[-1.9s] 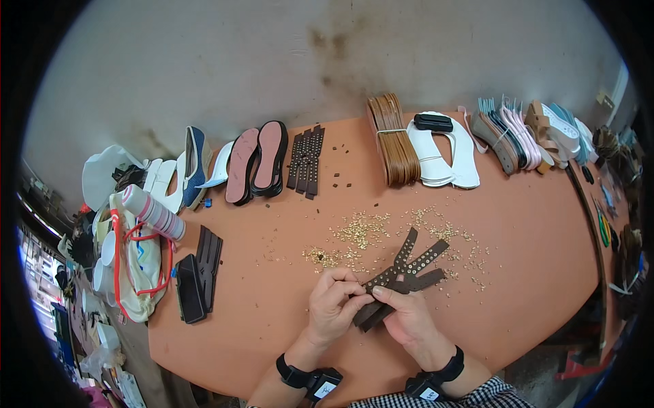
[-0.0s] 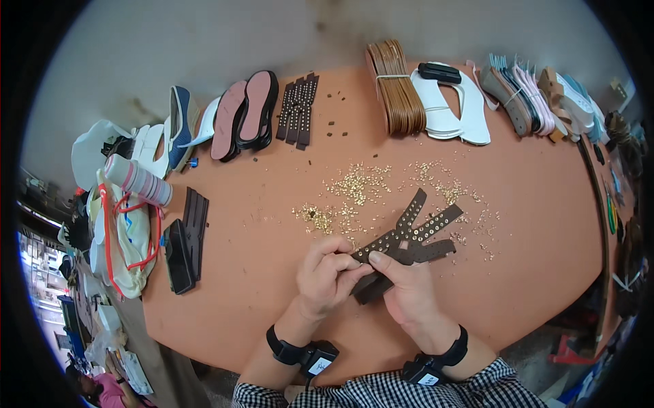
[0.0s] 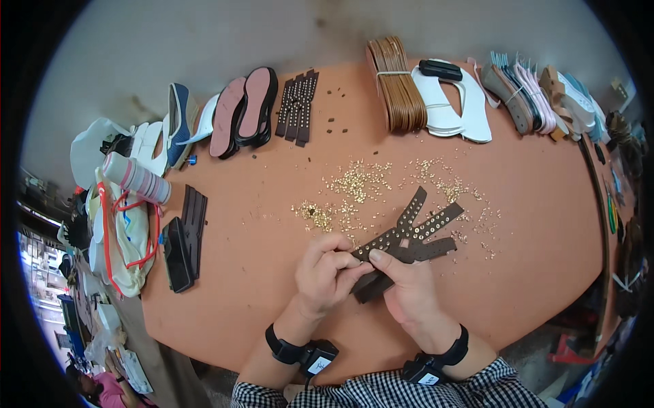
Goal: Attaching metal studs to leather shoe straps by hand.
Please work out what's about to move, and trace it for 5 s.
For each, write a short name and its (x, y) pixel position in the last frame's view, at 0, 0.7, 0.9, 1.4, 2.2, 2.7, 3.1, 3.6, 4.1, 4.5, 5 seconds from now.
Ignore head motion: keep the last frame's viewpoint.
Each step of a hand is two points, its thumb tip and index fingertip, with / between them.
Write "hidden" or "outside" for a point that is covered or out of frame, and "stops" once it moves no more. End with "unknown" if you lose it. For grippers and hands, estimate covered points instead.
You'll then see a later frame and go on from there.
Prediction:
left hand: (369, 264)/(352, 261) (367, 264)/(354, 261) (371, 259)/(355, 259) (370, 261)/(352, 260) (370, 260)/(351, 261) (365, 258)/(351, 259) (368, 256)/(348, 244) (371, 264)/(351, 246) (375, 273)/(342, 254) (371, 277)/(338, 258) (366, 282)/(343, 270)
right hand: (376, 253)/(382, 237) (376, 253)/(379, 241) (379, 246)/(383, 234) (377, 251)/(380, 238) (378, 251)/(383, 237) (374, 254)/(375, 247) (372, 253)/(374, 246) (373, 256)/(373, 248) (380, 254)/(381, 241) (377, 257)/(380, 244) (374, 263)/(373, 253)

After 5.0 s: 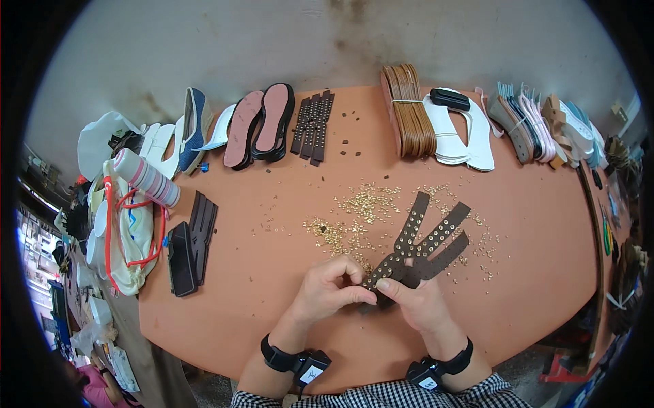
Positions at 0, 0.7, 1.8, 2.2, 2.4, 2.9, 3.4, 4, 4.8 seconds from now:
left hand: (373, 297)/(352, 285) (376, 290)/(358, 286) (376, 278)/(353, 267) (375, 283)/(362, 277) (374, 284)/(362, 277) (372, 293)/(359, 284) (373, 298)/(361, 288) (370, 285)/(351, 245) (371, 287)/(354, 261)

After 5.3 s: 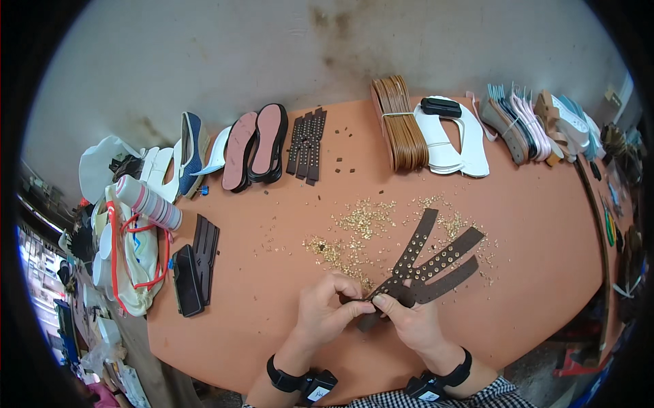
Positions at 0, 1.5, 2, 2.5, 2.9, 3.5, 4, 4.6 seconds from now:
brown leather shoe strap with gold studs: (404, 282) (403, 277) (404, 269) (405, 267) (418, 263) (411, 264) stops
left hand: (368, 305)/(351, 296) (366, 307)/(343, 285) (365, 286)/(357, 272) (365, 277)/(363, 275) (322, 257)/(320, 256) (349, 281)/(338, 273) (354, 282)/(352, 279) (338, 272)/(338, 269)
right hand: (376, 297)/(379, 292) (370, 299)/(373, 291) (375, 284)/(378, 281) (379, 282)/(386, 273) (391, 276)/(399, 265) (385, 277)/(389, 269) (386, 274)/(392, 269) (385, 276)/(387, 274)

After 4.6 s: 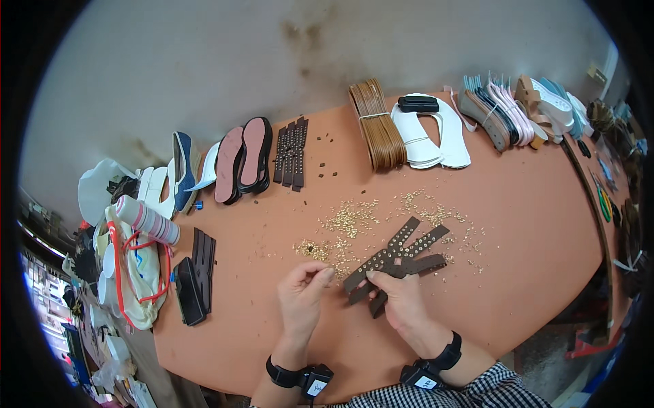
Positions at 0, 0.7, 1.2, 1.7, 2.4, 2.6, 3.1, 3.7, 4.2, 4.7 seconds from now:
brown leather shoe strap with gold studs: (395, 261) (397, 262) (395, 266) (392, 269) (395, 267) (392, 268) (391, 272) (385, 272) stops
left hand: (326, 271)/(326, 268) (344, 284)/(338, 279) (359, 292)/(351, 286) (362, 292)/(352, 288) (361, 291)/(350, 289) (359, 293)/(343, 281) (355, 291)/(348, 278) (351, 294)/(332, 278) (354, 292)/(334, 279) (348, 286)/(344, 271)
right hand: (371, 271)/(374, 269) (371, 272)/(375, 267) (370, 277)/(376, 266) (367, 281)/(373, 270) (366, 281)/(370, 275) (365, 283)/(365, 276) (363, 287)/(359, 280) (361, 288)/(359, 282) (364, 286)/(363, 279) (367, 280)/(369, 272)

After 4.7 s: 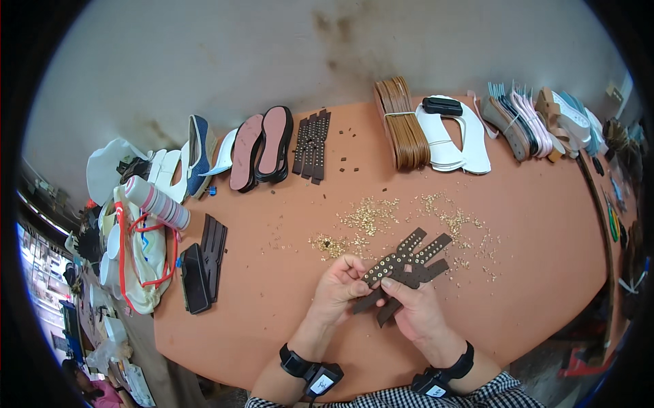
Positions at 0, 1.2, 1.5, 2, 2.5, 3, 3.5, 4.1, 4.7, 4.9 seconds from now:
left hand: (365, 285)/(361, 269) (376, 295)/(365, 290) (377, 296)/(366, 291) (374, 292)/(357, 283) (374, 295)/(355, 284) (369, 294)/(351, 282) (376, 300)/(354, 286) (373, 300)/(364, 282) (368, 281)/(365, 267) (368, 282)/(363, 270)
right hand: (384, 280)/(387, 272) (386, 280)/(390, 274) (385, 282)/(389, 279) (382, 286)/(382, 281) (383, 289)/(381, 288) (380, 291)/(380, 286) (386, 288)/(386, 285) (381, 291)/(380, 284) (383, 278)/(386, 271) (382, 280)/(384, 274)

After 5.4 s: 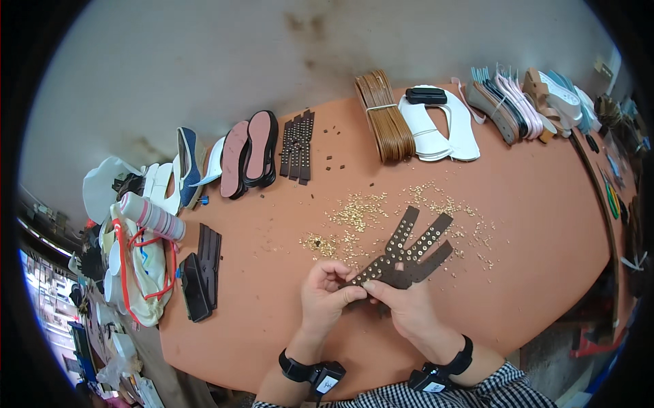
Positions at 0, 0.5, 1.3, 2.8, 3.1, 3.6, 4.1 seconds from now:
left hand: (363, 291)/(345, 270) (360, 298)/(340, 277) (357, 282)/(348, 275) (361, 276)/(353, 265) (364, 279)/(362, 267) stops
right hand: (371, 281)/(372, 273) (370, 291)/(367, 285) (366, 283)/(369, 276) (374, 274)/(379, 269) (374, 274)/(379, 268) (380, 272)/(381, 266) (380, 271)/(381, 263)

